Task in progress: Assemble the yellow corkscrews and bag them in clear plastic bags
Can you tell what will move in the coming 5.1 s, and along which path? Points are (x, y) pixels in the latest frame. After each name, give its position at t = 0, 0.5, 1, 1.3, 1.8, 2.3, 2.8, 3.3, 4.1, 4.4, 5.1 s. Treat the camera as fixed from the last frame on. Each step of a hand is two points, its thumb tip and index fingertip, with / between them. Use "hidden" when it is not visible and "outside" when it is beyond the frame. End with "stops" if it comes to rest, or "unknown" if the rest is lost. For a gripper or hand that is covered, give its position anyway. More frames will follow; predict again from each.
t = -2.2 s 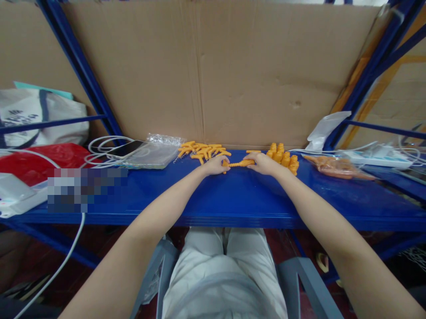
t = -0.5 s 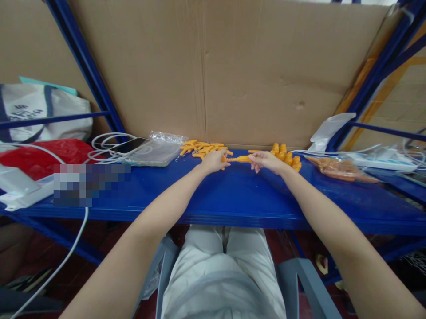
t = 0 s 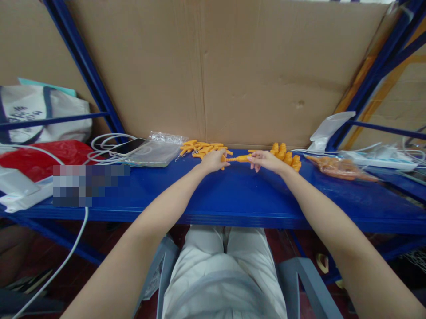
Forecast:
yellow T-handle corkscrew: (229, 159) (229, 160) (229, 160) (229, 160) (230, 160) (231, 161) (232, 159) (232, 153) (255, 154) stops
yellow corkscrew sleeve: (244, 159) (245, 160) (245, 160) (244, 160) (245, 160) (246, 161) (247, 160) (247, 153) (255, 159) stops
left hand: (227, 164)/(226, 158) (227, 164)/(226, 158) (227, 164)/(227, 157) (227, 164)/(226, 158) (229, 164)/(228, 157) (230, 165)/(229, 158) (230, 162)/(229, 155) (229, 158)/(229, 148) (218, 163)/(220, 162) (217, 161)/(219, 162) (218, 162)/(226, 160)
right hand: (242, 159)/(248, 161) (243, 151)/(249, 165) (244, 149)/(245, 164) (242, 153)/(246, 164) (240, 155)/(246, 163) (242, 159)/(247, 164) (242, 155)/(246, 165) (246, 149)/(246, 153) (253, 160)/(254, 155) (254, 161)/(255, 156) (270, 155)/(266, 154)

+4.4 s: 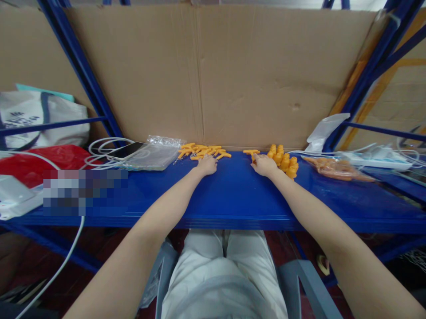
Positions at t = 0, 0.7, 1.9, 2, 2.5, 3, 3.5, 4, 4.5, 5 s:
yellow T-handle corkscrew: hidden (218, 163) (224, 165) (224, 165) (226, 165) (227, 162) stops
yellow corkscrew sleeve: hidden (268, 159) (253, 169) (253, 169) (254, 165) (252, 161) (250, 159) (249, 161) (245, 159) (245, 159)
left hand: (215, 164)/(218, 165) (216, 164)/(224, 163) (216, 167)/(226, 161) (216, 166)/(225, 159) (219, 167)/(222, 165) (219, 167)/(223, 162) (220, 167)/(224, 162) (226, 166)/(229, 160) stops
right hand: (252, 163)/(253, 158) (268, 157)/(264, 156) (243, 174)/(247, 172) (244, 175)/(250, 174) (250, 172)/(250, 167) (251, 168)/(251, 163) (248, 164)/(244, 158) (245, 164)/(239, 156) (246, 159)/(245, 157) (245, 159)/(246, 157)

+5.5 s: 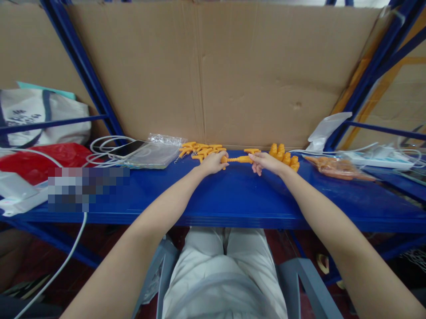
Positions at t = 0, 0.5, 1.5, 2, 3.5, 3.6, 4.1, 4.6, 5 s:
yellow T-handle corkscrew: (229, 159) (231, 159) (228, 157) (229, 157) (232, 158) (230, 156) (243, 145) (243, 152) (245, 154)
yellow corkscrew sleeve: (245, 159) (247, 158) (244, 157) (245, 157) (247, 158) (246, 156) (257, 148) (254, 154) (251, 158)
left hand: (227, 164)/(227, 159) (229, 163)/(230, 160) (226, 160)/(225, 157) (225, 159)/(226, 156) (229, 160)/(229, 155) (228, 159)/(227, 154) (211, 157)/(214, 151) (208, 160)/(209, 157) (207, 154)/(208, 152)
right hand: (244, 154)/(250, 162) (246, 150)/(248, 159) (245, 160)/(244, 154) (246, 156)/(248, 159) (242, 150)/(247, 157) (242, 151)/(245, 154) (251, 149)/(255, 147) (250, 156)/(245, 153) (248, 163)/(245, 156)

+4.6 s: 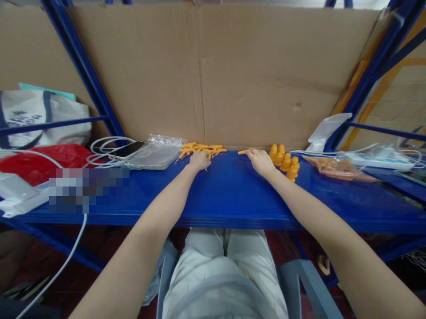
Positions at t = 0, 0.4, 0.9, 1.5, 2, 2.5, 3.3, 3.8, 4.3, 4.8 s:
yellow T-handle corkscrew: hidden (205, 155) (228, 161) (226, 166) (233, 168) (232, 167) (229, 162) stops
yellow corkscrew sleeve: hidden hidden hidden (281, 153) (262, 165) (252, 168) (255, 162) (248, 161) stops
left hand: (209, 161)/(209, 157) (207, 155)/(208, 153) (225, 166)/(228, 165) (219, 164)/(226, 161) (226, 169)/(233, 162) (224, 170)/(229, 165) (221, 166)/(226, 160) (224, 166)/(227, 160) stops
right hand: (251, 157)/(245, 154) (248, 164)/(245, 157) (276, 148)/(274, 145) (281, 156)/(278, 154) (258, 154)/(253, 154) (249, 167)/(251, 168) (259, 167)/(254, 163) (247, 165)/(245, 161) (247, 166)/(245, 159) (246, 155)/(247, 162)

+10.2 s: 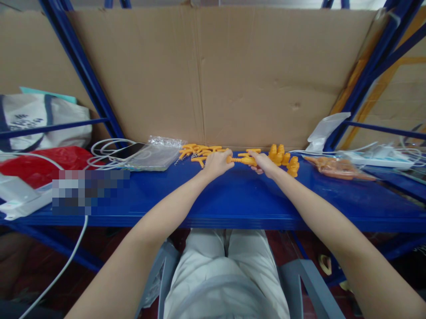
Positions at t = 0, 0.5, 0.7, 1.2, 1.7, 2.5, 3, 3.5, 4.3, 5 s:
yellow T-handle corkscrew: (233, 159) (233, 160) (232, 160) (231, 155) (240, 153) stops
yellow T-handle corkscrew: hidden hidden hidden hidden hidden (208, 153) (221, 161) (225, 162) (228, 165) (230, 167)
yellow corkscrew sleeve: hidden hidden hidden hidden hidden hidden (275, 152) (273, 155) (258, 163) (256, 160)
left hand: (230, 163)/(230, 158) (230, 163)/(230, 159) (229, 163)/(229, 158) (221, 157)/(222, 146) (203, 163)/(209, 161) (210, 153)/(212, 152) (225, 153)/(223, 156) (227, 168)/(224, 167) (229, 170)/(226, 170) (229, 171)/(228, 171)
right hand: (246, 150)/(249, 163) (250, 150)/(249, 160) (249, 150)/(249, 161) (242, 152)/(247, 152) (248, 159)/(243, 156) (249, 160)/(245, 154) (275, 152)/(272, 149) (276, 157)/(274, 155) (256, 169)/(255, 164) (255, 164)/(252, 158)

